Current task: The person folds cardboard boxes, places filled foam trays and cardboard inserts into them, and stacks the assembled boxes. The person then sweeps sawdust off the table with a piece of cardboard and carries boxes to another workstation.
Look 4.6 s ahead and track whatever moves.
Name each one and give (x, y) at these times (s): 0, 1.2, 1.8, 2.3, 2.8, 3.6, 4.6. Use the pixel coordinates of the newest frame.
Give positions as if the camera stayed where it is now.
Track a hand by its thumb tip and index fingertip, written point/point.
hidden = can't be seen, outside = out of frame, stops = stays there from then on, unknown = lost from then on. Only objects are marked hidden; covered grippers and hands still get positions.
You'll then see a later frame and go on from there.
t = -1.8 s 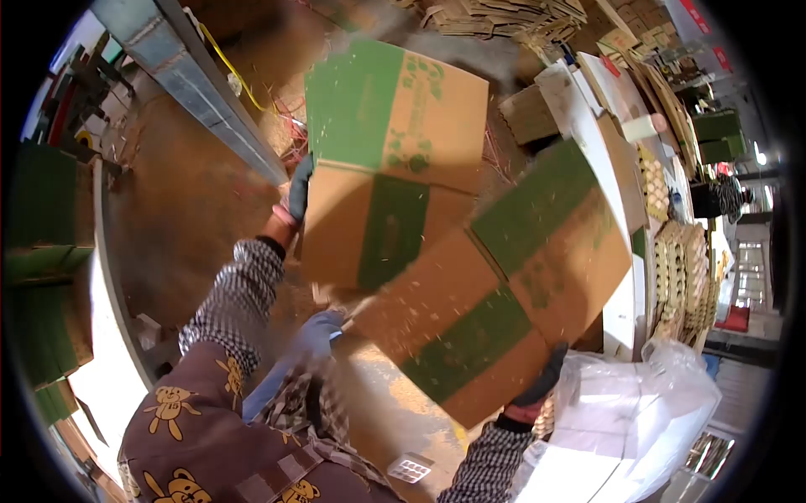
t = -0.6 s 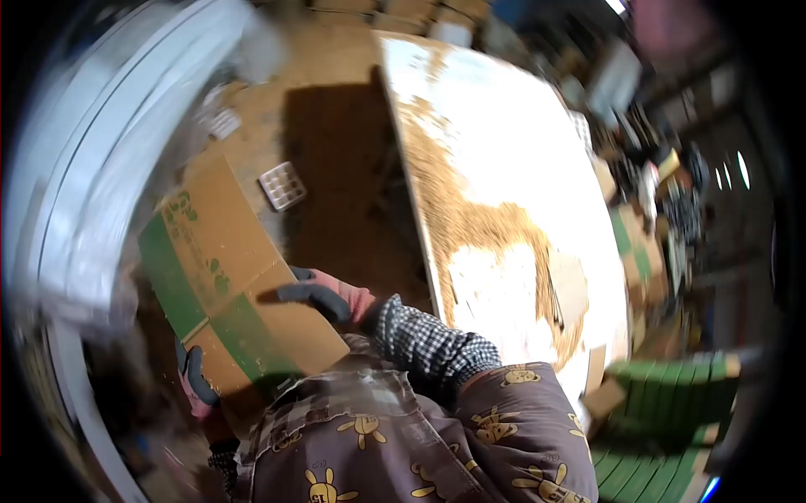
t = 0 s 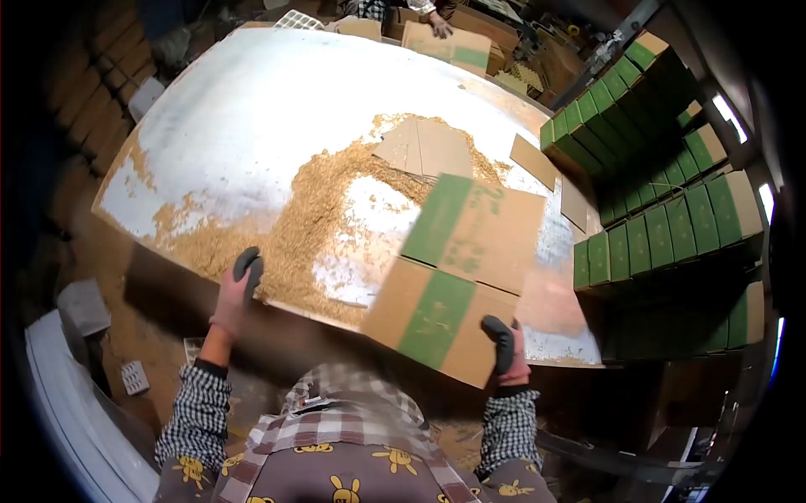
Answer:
flattened green and brown cardboard box: (456, 277) (518, 198) (518, 198) (518, 198) (506, 227) (473, 97) (203, 128)
stack of grey-brown cardboard inserts: (426, 151) (415, 163) (440, 169) (416, 142) (380, 150) (203, 234) (142, 325)
brown cardboard sheet: (534, 161) (534, 161) (489, 150) (478, 150) (411, 204) (250, 216) (143, 278)
brown cardboard sheet: (574, 204) (572, 169) (516, 140) (500, 130) hidden hidden hidden
left hand: (257, 264)/(257, 253) (402, 154)/(382, 126) (430, 150)/(418, 147) (389, 146)/(398, 137) (344, 144)/(349, 144) (175, 268)/(178, 256) (126, 352)/(130, 344)
right hand: (490, 319)/(488, 306) (573, 191)/(579, 189) (514, 155)/(524, 158) (502, 152)/(499, 153) (524, 261)/(551, 256) (473, 126)/(473, 124) (265, 112)/(267, 113)

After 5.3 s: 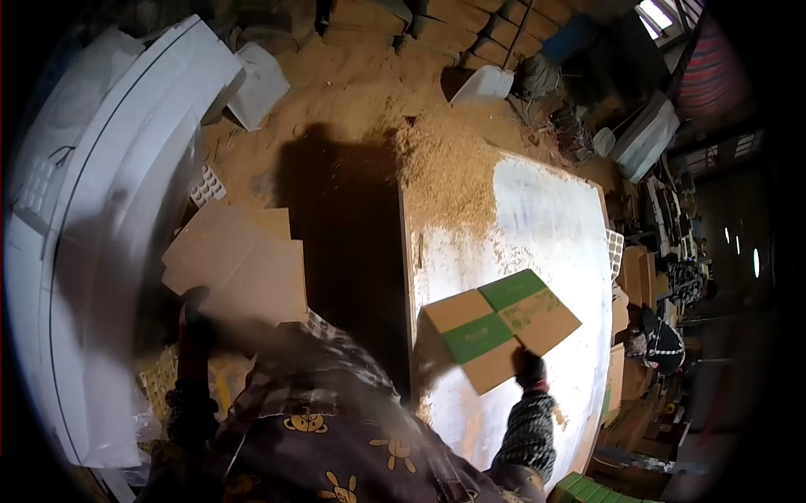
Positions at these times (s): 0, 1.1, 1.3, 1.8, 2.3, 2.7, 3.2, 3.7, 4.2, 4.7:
flattened green and brown cardboard box: (500, 329) (496, 283) (488, 434) outside outside outside outside outside outside outside
stack of grey-brown cardboard inserts: (237, 267) (443, 214) (459, 364) (388, 499) outside outside hidden hidden hidden hidden
left hand: (195, 298)/(202, 290) (419, 164)/(438, 166) (481, 317)/(507, 310) (424, 491)/(438, 491) outside outside outside outside outside outside
right hand: (522, 354)/(525, 345) (477, 311)/(467, 299) (439, 431)/(439, 408) (327, 500)/(338, 495) outside outside outside outside outside outside

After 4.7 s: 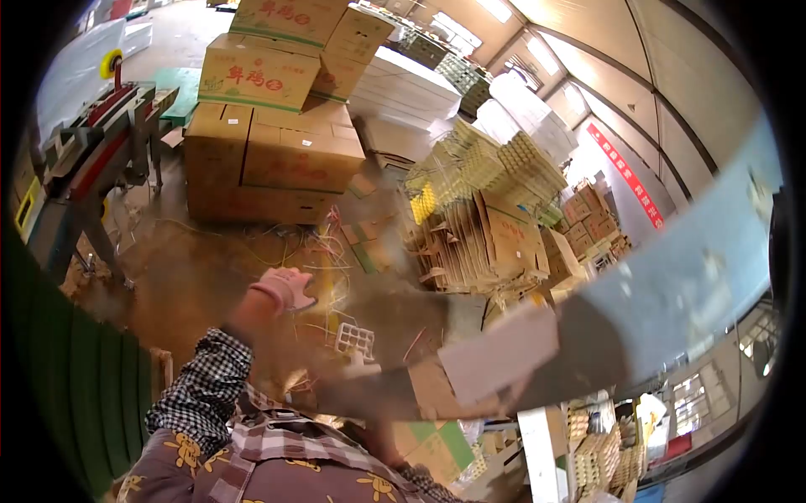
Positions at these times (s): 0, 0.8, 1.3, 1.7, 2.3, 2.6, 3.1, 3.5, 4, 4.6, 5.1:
left hand: (314, 303)/(308, 283) (218, 270)/(216, 268) (154, 241)/(150, 249) (120, 223)/(117, 232) (83, 243)/(82, 252) (79, 229)/(79, 238) (55, 158)/(39, 164) (72, 120)/(61, 121) (100, 44)/(97, 36) (97, 88)/(90, 87) unknown
right hand: (343, 424)/(355, 410) (266, 239)/(271, 240) (209, 201)/(211, 203) (43, 177)/(38, 179) unknown

